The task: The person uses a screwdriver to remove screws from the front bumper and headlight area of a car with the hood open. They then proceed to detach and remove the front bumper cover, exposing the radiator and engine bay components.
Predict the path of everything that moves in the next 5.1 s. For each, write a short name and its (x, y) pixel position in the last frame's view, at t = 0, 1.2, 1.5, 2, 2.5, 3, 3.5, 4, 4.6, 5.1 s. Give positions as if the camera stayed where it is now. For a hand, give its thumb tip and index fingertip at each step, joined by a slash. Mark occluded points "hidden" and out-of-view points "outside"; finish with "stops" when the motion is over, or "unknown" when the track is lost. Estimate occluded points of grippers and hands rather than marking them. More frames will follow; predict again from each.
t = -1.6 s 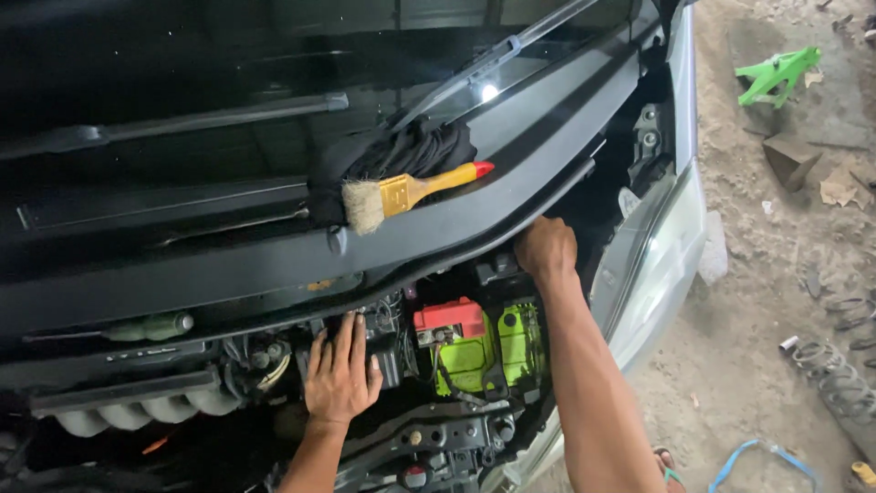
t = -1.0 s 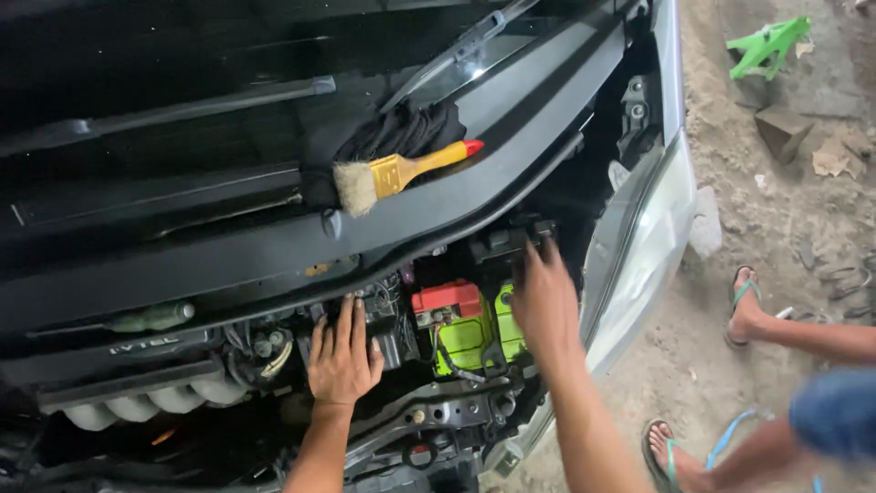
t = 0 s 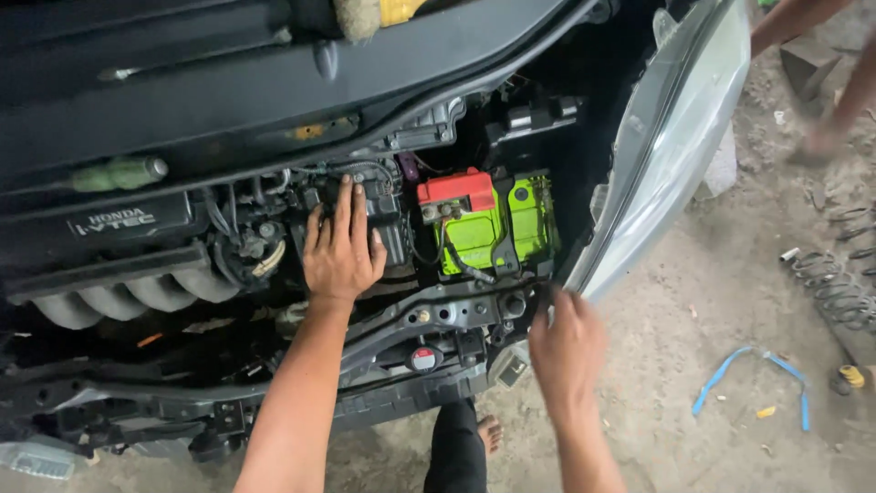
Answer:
left hand: (375, 228)/(360, 184) (401, 293)/(382, 263) (429, 392)/(431, 376) (419, 385)/(419, 385) (230, 457)/(208, 444) (246, 450)/(206, 430) (248, 450)/(208, 430) (246, 449)/(208, 429) (225, 448)/(206, 434) (203, 417)/(215, 416)
right hand: (544, 306)/(549, 282) (495, 356)/(530, 319) (483, 417)/(481, 408) (442, 391)/(440, 372) (331, 402)/(337, 389) (263, 408)/(276, 410) (256, 414)/(271, 412) (255, 420)/(259, 424) (244, 416)/(252, 411) (248, 419)/(251, 430)

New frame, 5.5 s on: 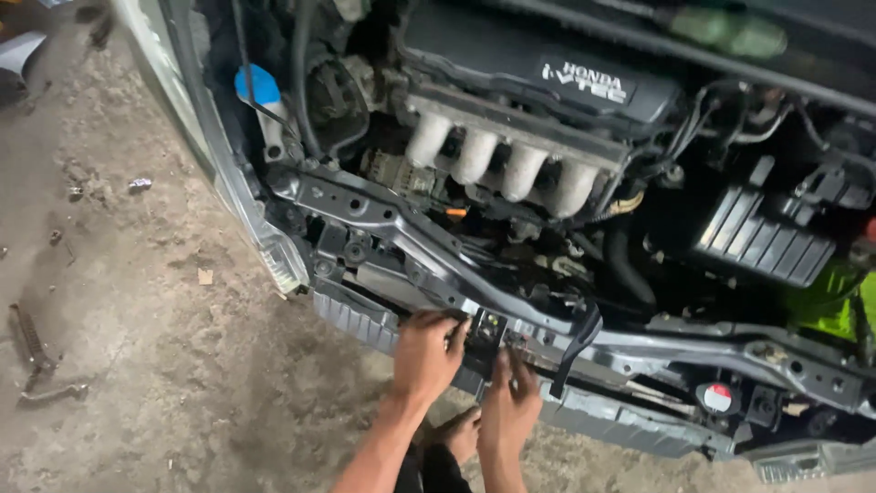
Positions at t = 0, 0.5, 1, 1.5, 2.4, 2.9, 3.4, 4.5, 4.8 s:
left hand: (464, 317)/(460, 325) (439, 174)/(429, 198) (447, 174)/(435, 201) (450, 174)/(439, 198) (454, 175)/(443, 200) (454, 174)/(444, 196) (447, 182)/(438, 196) (182, 85)/(176, 73) (189, 35)/(188, 7)
right hand: (506, 355)/(500, 366) (457, 249)/(462, 245) (466, 254)/(469, 252) (499, 267)/(496, 259) (541, 276)/(544, 284) (522, 253)/(525, 256) (574, 277)/(589, 304) (329, 139)/(350, 153) (340, 138)/(358, 153)

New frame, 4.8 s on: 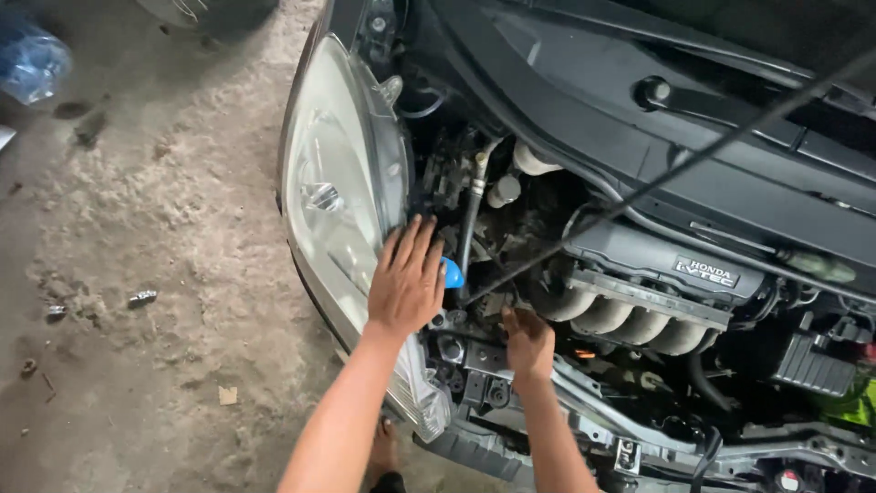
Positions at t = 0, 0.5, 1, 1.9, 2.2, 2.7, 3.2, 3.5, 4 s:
left hand: (444, 263)/(442, 240) (443, 266)/(438, 252) (442, 262)/(437, 251) (441, 266)/(438, 254) (437, 261)/(437, 256) (434, 263)/(438, 251) (439, 273)/(436, 250) (440, 276)/(437, 262) (525, 392)/(527, 373)
right hand: (507, 308)/(506, 311) (505, 258)/(500, 245) (487, 264)/(487, 267) (457, 173)/(458, 181) (442, 171)/(447, 180) (439, 173)/(444, 182) (457, 203)/(453, 187) (532, 293)/(533, 276) unknown

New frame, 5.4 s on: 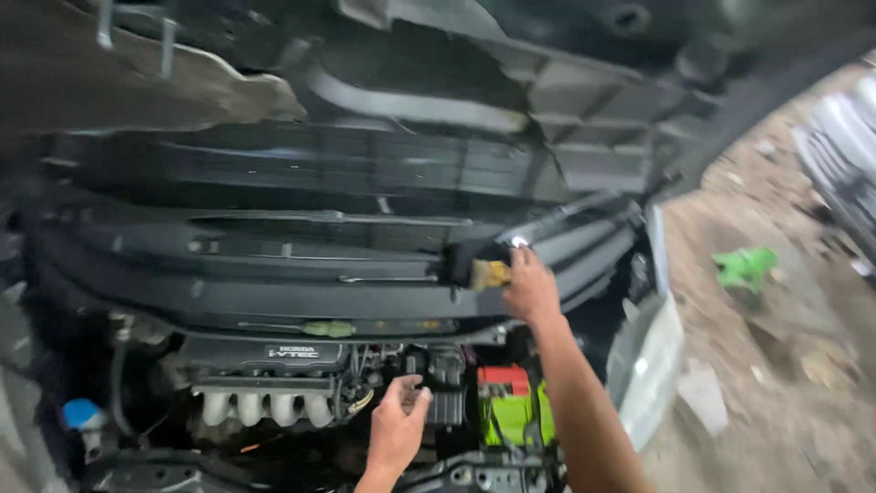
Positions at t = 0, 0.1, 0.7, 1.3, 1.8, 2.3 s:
yellow paintbrush with black cloth: (495, 273) (491, 267) (526, 281) (515, 287) (511, 346) outside
silver wrench: (389, 278) (389, 278) (390, 279) (394, 292) (460, 382) outside
left hand: (426, 391)/(421, 382) (431, 379)/(429, 374) (410, 285)/(400, 277) (421, 288)/(407, 280) (450, 355)/(466, 358) outside
right hand: (510, 286)/(509, 253) (505, 279)/(506, 244) (524, 302)/(538, 281) (513, 303)/(528, 286) (497, 373)/(506, 349) outside

